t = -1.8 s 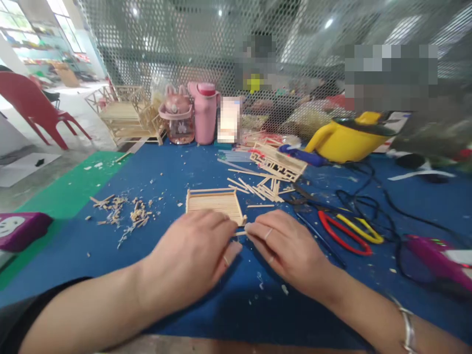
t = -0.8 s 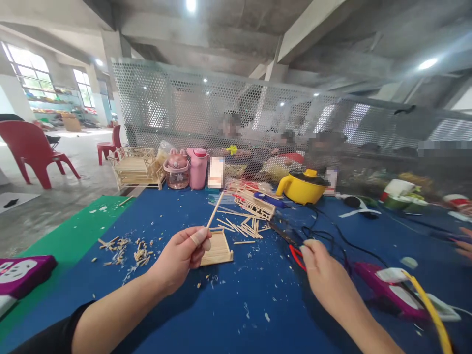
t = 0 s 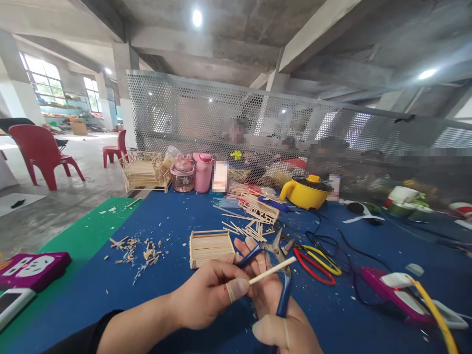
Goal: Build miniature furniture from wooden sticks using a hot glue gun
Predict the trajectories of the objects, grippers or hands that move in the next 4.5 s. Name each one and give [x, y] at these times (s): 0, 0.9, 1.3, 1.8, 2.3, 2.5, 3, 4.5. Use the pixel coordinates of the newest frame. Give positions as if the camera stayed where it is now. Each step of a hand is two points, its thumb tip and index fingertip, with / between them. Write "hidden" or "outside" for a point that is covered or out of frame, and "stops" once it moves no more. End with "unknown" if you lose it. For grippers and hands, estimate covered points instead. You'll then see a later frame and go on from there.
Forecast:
blue-handled cutting pliers: [274, 260] [246, 267] [247, 272] [286, 255] [261, 242] [256, 240] stops
thin wooden stick: [265, 274] [236, 245] [237, 251] [214, 244] [217, 230] [227, 229] [213, 245] [219, 256]
left hand: [252, 281]/[254, 301] [232, 253]/[231, 275] [230, 257]/[230, 281] [221, 237]/[216, 261] [209, 237]/[217, 232] [212, 241]/[228, 230] [201, 232]/[206, 226] [204, 259]/[204, 263]
right hand: [258, 329]/[240, 246] [265, 301]/[238, 255] [262, 302]/[234, 270] [297, 299]/[264, 269] [255, 253]/[267, 231] [256, 239]/[258, 225] [230, 249]/[227, 249] [236, 256]/[232, 253]

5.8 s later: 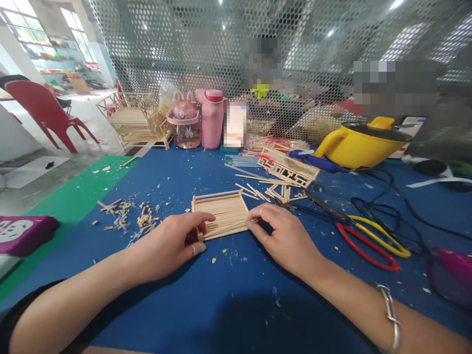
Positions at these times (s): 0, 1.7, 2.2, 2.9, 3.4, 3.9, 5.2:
miniature wooden stick furniture frame: [221, 215] [229, 215] [232, 216] [234, 214] [226, 211] [226, 212] [226, 204]
thin wooden stick: [227, 227] [272, 246] [358, 157] [239, 212] [230, 212] [229, 208] [306, 174]
left hand: [204, 244]/[215, 224] [201, 240]/[212, 214] [209, 235]/[214, 212] [211, 222]/[210, 199] [210, 216]/[206, 193] [208, 205]/[203, 186] [245, 138]/[235, 163]
right hand: [251, 220]/[247, 224] [274, 221]/[267, 213] [313, 200]/[307, 193] [279, 216]/[272, 214] [264, 219]/[255, 213] [261, 216]/[254, 215] [315, 193]/[305, 195]

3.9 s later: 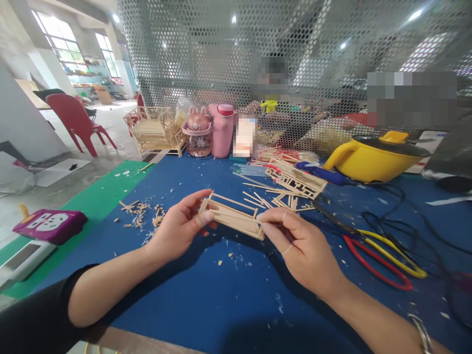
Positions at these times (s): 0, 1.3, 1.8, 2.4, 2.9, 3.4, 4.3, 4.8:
miniature wooden stick furniture frame: [233, 217] [236, 210] [248, 250] [250, 236] [250, 234] [250, 230] [251, 231] [250, 234]
thin wooden stick: [236, 213] [308, 186] [280, 191] [290, 203] [253, 235] [250, 230] [253, 227] [255, 220]
left hand: [217, 210]/[213, 193] [251, 153]/[243, 173] [310, 236]/[302, 230] [219, 234]/[231, 214] [216, 234]/[233, 215] [218, 227]/[232, 209] [230, 228]/[238, 222] [226, 223]/[236, 222]
right hand: [265, 222]/[259, 221] [316, 203]/[307, 205] [285, 218]/[280, 220] [311, 216]/[305, 212] [291, 238]/[286, 235] [287, 237]/[280, 237] [281, 231]/[276, 227] [281, 228]/[282, 212]

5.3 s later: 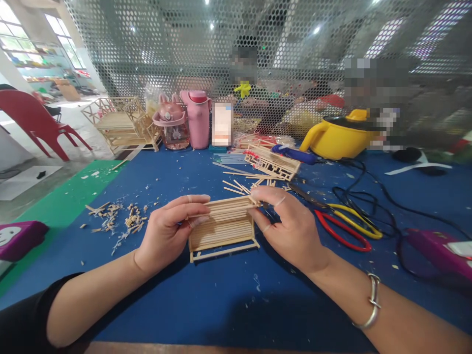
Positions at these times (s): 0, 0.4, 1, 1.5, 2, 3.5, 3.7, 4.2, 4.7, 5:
miniature wooden stick furniture frame: [223, 226] [221, 238] [215, 240] [218, 257] stops
blue-handled cutting pliers: [277, 204] [277, 204] [277, 204] [277, 204] [277, 204] [267, 201] [264, 205] [261, 206] [261, 207] [262, 213]
thin wooden stick: [229, 208] [223, 210] [217, 214] [237, 225] [214, 214] [227, 183] [227, 186] [228, 190] [230, 193] [230, 197]
left hand: [202, 213]/[210, 212] [204, 214]/[206, 212] [205, 215]/[205, 217] [228, 228]/[235, 228] [217, 213]/[217, 229] [233, 182]/[240, 196] [232, 186]/[237, 202] [230, 191]/[227, 217] [233, 194]/[225, 224] [233, 201]/[227, 227]
right hand: [255, 207]/[251, 196] [248, 208]/[244, 202] [245, 210]/[243, 210] [250, 225]/[240, 224] [312, 217]/[308, 202] [275, 220]/[251, 177] [272, 222]/[243, 179] [273, 226]/[245, 181] [272, 227]/[244, 185] [272, 227]/[248, 187]

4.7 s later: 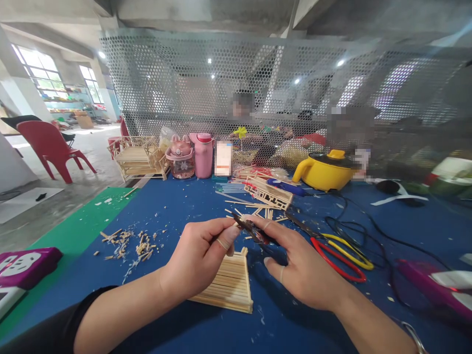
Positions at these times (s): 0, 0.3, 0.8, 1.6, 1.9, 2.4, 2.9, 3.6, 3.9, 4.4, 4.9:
miniature wooden stick furniture frame: [228, 282] [228, 282] [228, 282] [228, 282] [228, 282] [218, 269] stops
blue-handled cutting pliers: [260, 237] [261, 242] [314, 202] [273, 231] stops
thin wooden stick: [235, 225] [235, 228] [224, 213] [229, 246] [219, 247] [214, 247] [220, 248] [221, 247] [221, 247] [216, 247] [216, 248]
left hand: [237, 227]/[231, 252] [237, 232]/[233, 254] [222, 215]/[227, 220] [222, 246]/[235, 226] [193, 222]/[199, 209] [200, 248]/[206, 239] [203, 245]/[205, 250] [202, 248]/[206, 251] [200, 248]/[206, 240] [197, 250]/[206, 229] [198, 248]/[204, 229]
right hand: [269, 256]/[245, 218] [270, 255]/[248, 219] [299, 237]/[276, 208] [233, 250]/[228, 253] [232, 247]/[230, 249] [233, 247]/[232, 252] [242, 256]/[235, 236] [241, 247]/[240, 244] [240, 245]/[238, 242] [236, 246]/[230, 248] [236, 245]/[231, 250]

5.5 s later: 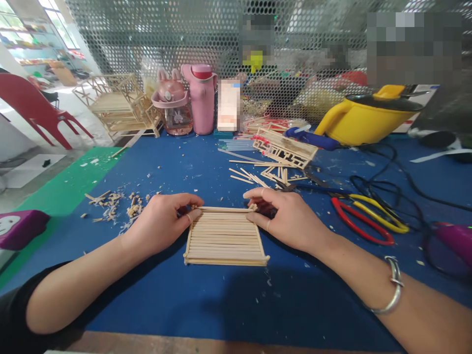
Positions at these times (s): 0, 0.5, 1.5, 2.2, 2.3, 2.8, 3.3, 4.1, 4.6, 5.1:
miniature wooden stick furniture frame: [225, 236] [226, 235] [234, 202] [231, 197] [230, 196] [231, 194] [225, 194] [226, 195] [243, 216] [243, 223]
thin wooden stick: [224, 209] [224, 209] [235, 209] [230, 201] [231, 201] [230, 201] [226, 199] [228, 199] [236, 207] [227, 186]
left hand: [199, 209]/[203, 207] [200, 210]/[205, 212] [186, 201]/[203, 196] [187, 195]/[194, 179] [188, 193]/[195, 180] [190, 197]/[194, 181] [190, 198]/[190, 182] [193, 196]/[196, 185] [197, 194]/[204, 213] [189, 177]/[201, 184]
right hand: [251, 212]/[242, 200] [251, 206]/[243, 206] [268, 200]/[270, 180] [267, 197]/[261, 189] [267, 198]/[261, 189] [265, 210]/[265, 200] [264, 204]/[256, 201] [260, 204]/[256, 185] [267, 190]/[259, 178] [272, 192]/[270, 181]

